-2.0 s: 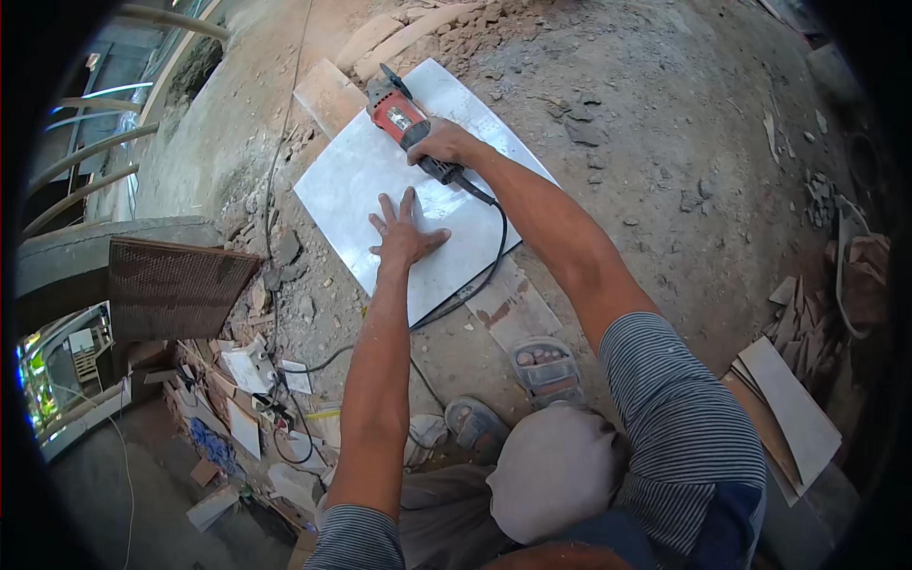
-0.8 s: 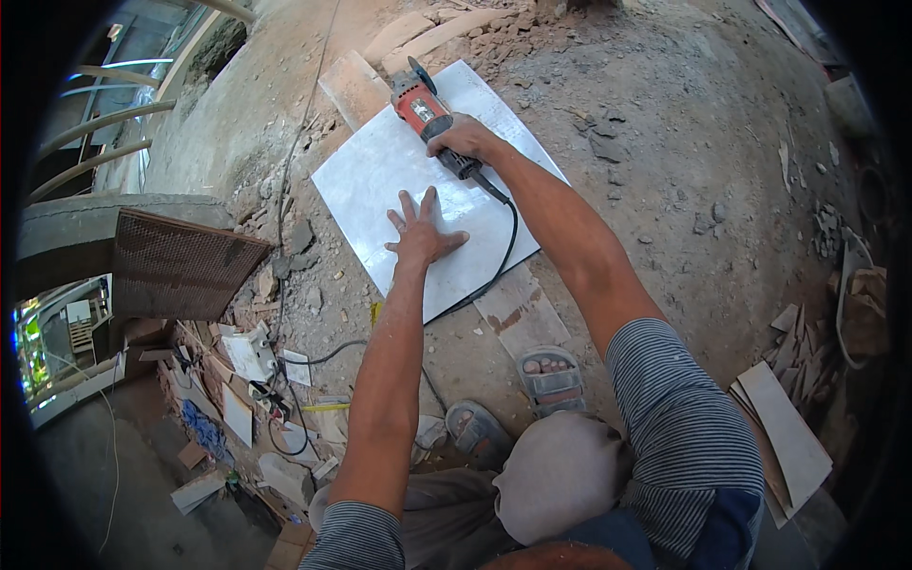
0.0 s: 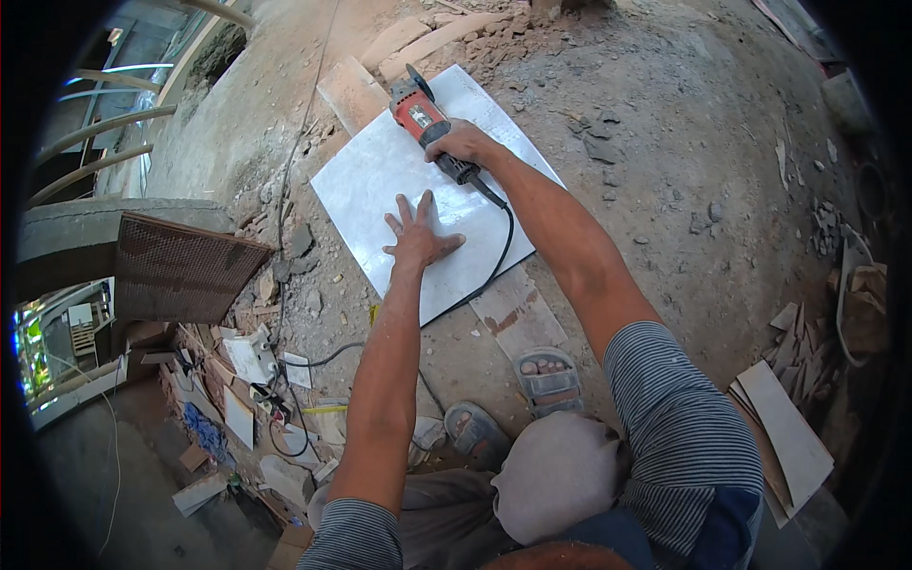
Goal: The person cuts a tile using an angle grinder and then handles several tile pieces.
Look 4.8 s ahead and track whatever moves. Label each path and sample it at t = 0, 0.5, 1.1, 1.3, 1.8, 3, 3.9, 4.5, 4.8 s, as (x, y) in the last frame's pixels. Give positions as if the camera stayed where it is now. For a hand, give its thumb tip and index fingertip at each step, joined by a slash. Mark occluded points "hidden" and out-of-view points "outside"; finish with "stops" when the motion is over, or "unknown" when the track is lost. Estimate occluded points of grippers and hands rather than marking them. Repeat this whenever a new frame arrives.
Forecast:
red angle grinder: (426, 124) (460, 169) (435, 131) (441, 146) (455, 161) (460, 163) (471, 180) (491, 202) (500, 215)
right hand: (428, 160)/(438, 149) (466, 212)/(480, 184) (436, 172)/(444, 153) (448, 191)/(461, 166) (462, 205)/(477, 181) (467, 208)/(481, 187) (481, 227)/(494, 197) (501, 251)/(513, 212) (509, 263)/(519, 218)

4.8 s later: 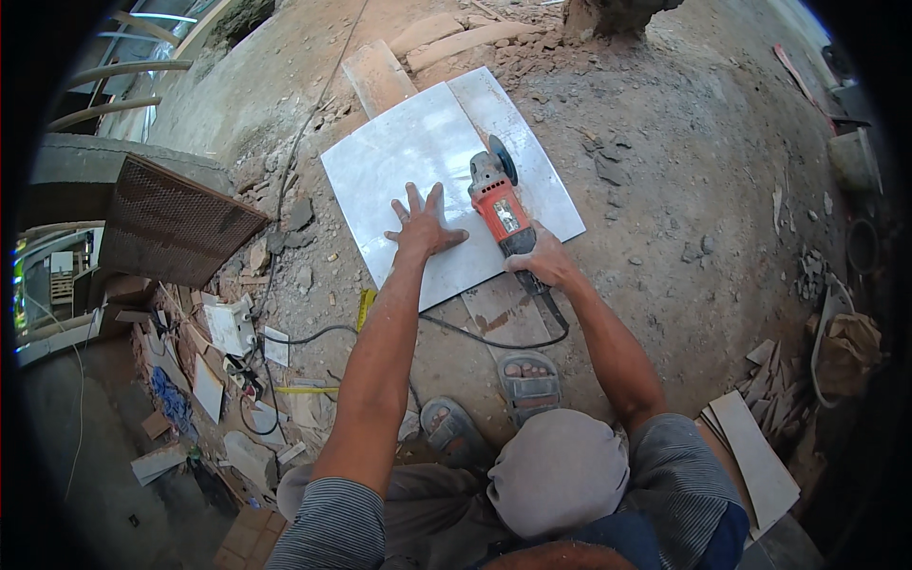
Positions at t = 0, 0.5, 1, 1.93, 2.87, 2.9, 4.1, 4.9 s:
red angle grinder: (506, 218) (484, 180) (512, 232) (508, 222) (508, 223) (508, 222) (526, 253) (531, 262)
right hand: (509, 265)/(523, 224) (488, 231)/(501, 207) (515, 282)/(529, 239) (510, 270)/(523, 227) (512, 275)/(526, 234) (511, 273)/(524, 233) (528, 304)/(537, 260) (533, 313)/(541, 270)

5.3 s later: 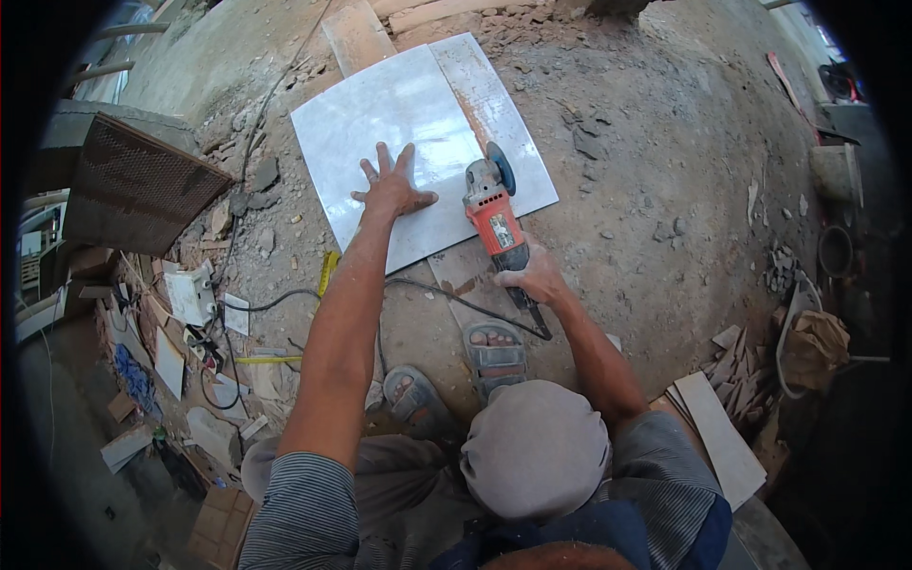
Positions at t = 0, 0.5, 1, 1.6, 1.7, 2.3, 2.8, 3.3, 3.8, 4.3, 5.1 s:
red angle grinder: (499, 228) (494, 221) (504, 245) (509, 257) (508, 248) (514, 264) (512, 262) (505, 237) (511, 247) (515, 256) (521, 272)
right hand: (498, 280)/(509, 238) (494, 275)/(506, 233) (504, 295)/(516, 248) (511, 308)/(523, 263) (507, 297)/(518, 252) (512, 314)/(525, 266) (513, 311)/(525, 263) (505, 290)/(515, 246) (510, 300)/(518, 255) (514, 308)/(523, 264) (519, 320)/(529, 273)

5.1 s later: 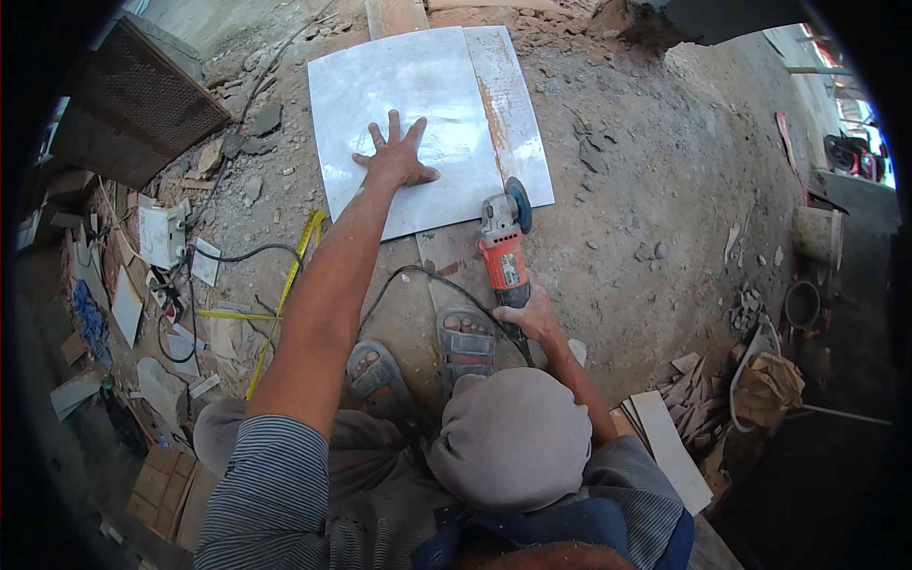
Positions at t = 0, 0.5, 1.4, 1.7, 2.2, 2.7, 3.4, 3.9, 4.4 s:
red angle grinder: (506, 265) (507, 266) (505, 243) (508, 255) (505, 249) (505, 251) (507, 256) (507, 255) (514, 271)

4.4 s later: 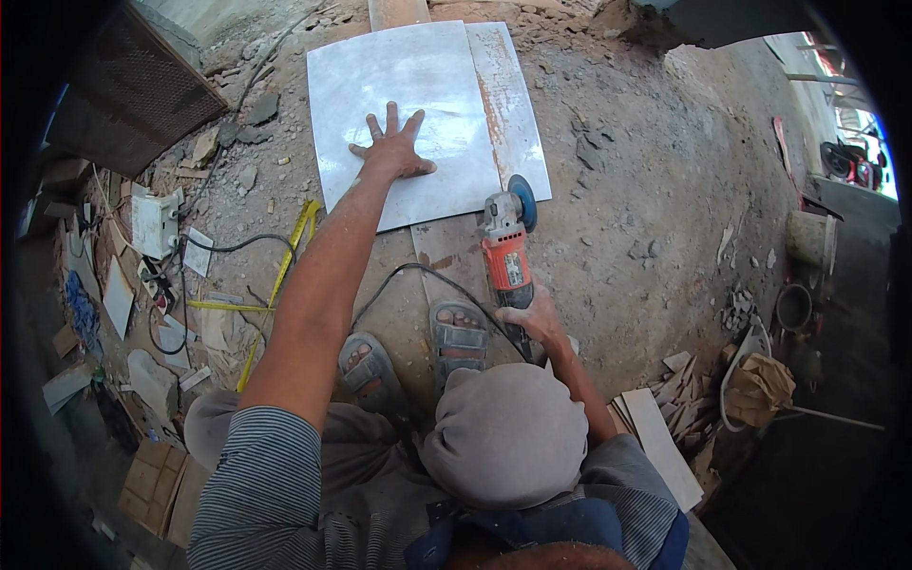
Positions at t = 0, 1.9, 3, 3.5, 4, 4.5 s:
red angle grinder: (509, 265) (484, 235) (485, 244) (532, 212) (556, 204) (615, 224)
right hand: (499, 314)/(513, 271) (483, 287)/(497, 250) (483, 296)/(497, 260) (516, 275)/(524, 232) (537, 268)/(533, 237) (588, 261)/(621, 241)

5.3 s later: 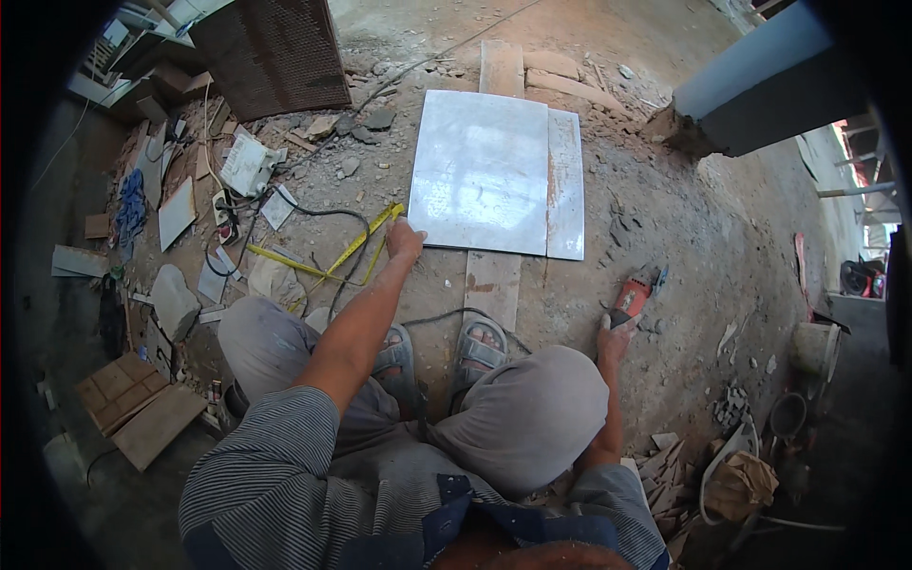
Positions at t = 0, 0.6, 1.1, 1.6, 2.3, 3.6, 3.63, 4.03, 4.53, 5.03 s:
left hand: (427, 236)/(409, 224) (426, 235)/(414, 228) (411, 233)/(399, 225) (409, 232)/(397, 224) (403, 237)/(397, 228) (411, 236)/(407, 233) (412, 235)/(408, 233) (420, 234)/(418, 237) stops
right hand: (607, 317)/(643, 317) (604, 324)/(643, 314) (603, 319)/(641, 308) (605, 319)/(643, 311) (595, 306)/(622, 295) (543, 252)/(547, 249) (543, 251)/(548, 249) (548, 254)/(556, 249) (552, 252)/(559, 250) (551, 263)/(554, 264)

